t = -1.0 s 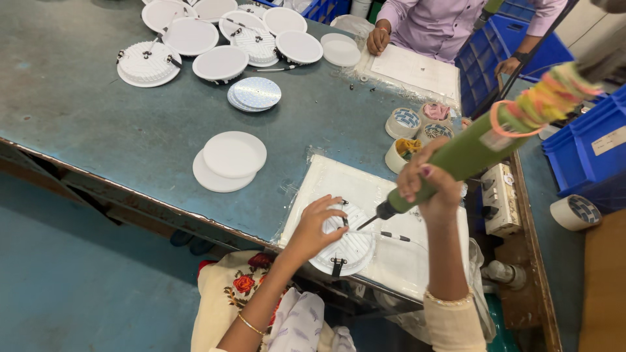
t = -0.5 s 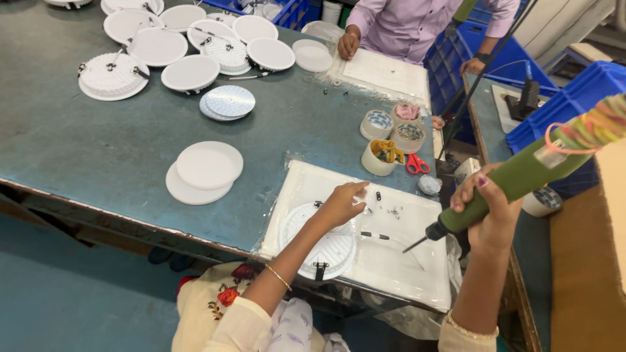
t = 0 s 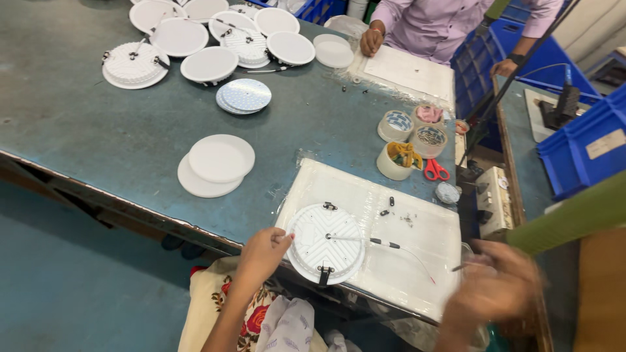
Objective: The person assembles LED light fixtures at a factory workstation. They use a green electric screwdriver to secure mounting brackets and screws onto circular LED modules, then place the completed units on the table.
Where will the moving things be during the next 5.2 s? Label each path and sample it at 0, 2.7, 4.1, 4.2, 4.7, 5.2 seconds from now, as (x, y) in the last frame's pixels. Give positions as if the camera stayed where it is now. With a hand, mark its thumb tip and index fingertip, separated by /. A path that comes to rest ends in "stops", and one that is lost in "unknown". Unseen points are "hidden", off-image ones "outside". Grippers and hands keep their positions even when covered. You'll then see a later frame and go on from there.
green electric screwdriver: (572, 215) hidden (424, 165) (420, 165) (413, 167) (403, 161)
round white LED fixture: (325, 243) (502, 83) stops
round white LED fixture: (209, 65) (211, 74) (333, 246) stops
left hand: (293, 235)/(283, 237) (199, 63)/(195, 64) (333, 248)/(330, 233) stops
right hand: (459, 250)/(480, 244) (386, 215)/(402, 210) (373, 176)/(381, 173) (369, 176)/(378, 172) (368, 174)/(373, 171) (355, 172)/(361, 171)

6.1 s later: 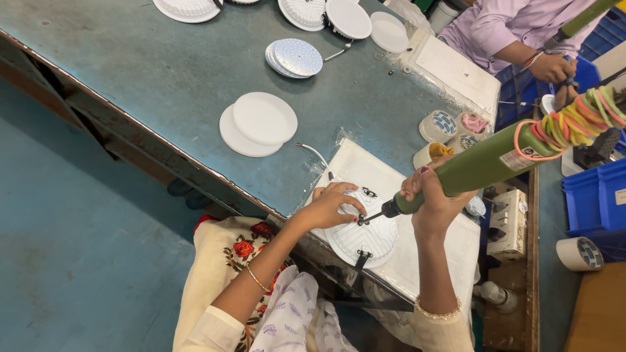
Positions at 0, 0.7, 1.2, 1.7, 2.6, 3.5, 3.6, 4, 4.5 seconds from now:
green electric screwdriver: (474, 168) (469, 165) (546, 174) (597, 231) hidden (621, 254) (623, 256) (620, 267) outside
round white LED fixture: (362, 230) (359, 226) (359, 229) (351, 222) (405, 213) (391, 204) (391, 205) (391, 204) (384, 184)
small black cable clamp: (362, 221) (360, 215) (366, 203) (393, 193) stops
left hand: (354, 224)/(362, 218) (358, 226)/(360, 213) (366, 214)/(366, 202) (379, 280)/(382, 217) (407, 225)/(408, 196) (424, 198)/(408, 202) (425, 198)/(408, 202) (426, 196)/(407, 201) (391, 173)/(384, 173)
right hand: (427, 169)/(433, 167) (420, 166)/(424, 168) (493, 174)/(502, 170) (547, 221)/(551, 223) (526, 180)/(524, 182) (581, 231)/(591, 227) (575, 228)/(587, 226) (575, 234)/(582, 235) (591, 193)/(586, 197)

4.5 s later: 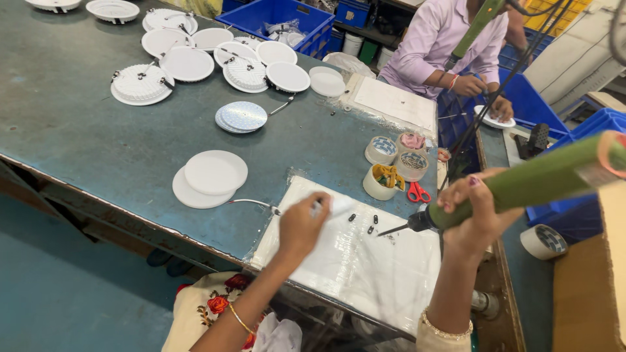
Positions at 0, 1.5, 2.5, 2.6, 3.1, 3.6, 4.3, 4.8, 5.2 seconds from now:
green electric screwdriver: (518, 186) (552, 225) (552, 225) (501, 172) (530, 205) (502, 201) (506, 209) (503, 218) (510, 185)
round white LED fixture: (323, 210) (330, 224) (334, 212) (336, 213) (345, 225) (341, 222) stops
left hand: (325, 198)/(324, 200) (327, 234)/(333, 209) (332, 222)/(338, 198) (332, 224)/(340, 200) (343, 236)/(358, 212) (341, 233)/(355, 208) stops
right hand: (472, 179)/(474, 183) (338, 198)/(334, 209) (417, 226)/(415, 218) (471, 213)/(463, 198) (484, 196)/(489, 197) (457, 193)/(463, 192) (465, 196)/(468, 194) (455, 199)/(458, 202) (464, 178)/(470, 179)

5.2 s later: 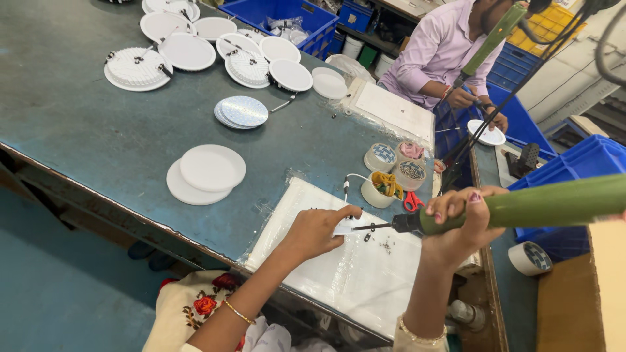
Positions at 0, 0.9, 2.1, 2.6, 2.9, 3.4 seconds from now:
green electric screwdriver: (528, 207) (531, 239) stops
round white LED fixture: (342, 226) (315, 192) (296, 228) (307, 229) (288, 227) (325, 236)
white diffuser disc: hidden (320, 193) (301, 229) (314, 230) (310, 234) (288, 189)
left hand: (342, 238)/(355, 214) (316, 191)/(314, 170) (286, 216)/(284, 203) (299, 223)/(297, 212) (255, 212)/(261, 211) (276, 228)/(284, 231)
right hand: (477, 195)/(481, 196) (397, 235)/(393, 234) (319, 228)/(322, 204) (335, 231)/(335, 218) (345, 229)/(348, 224) (297, 159)/(303, 162)

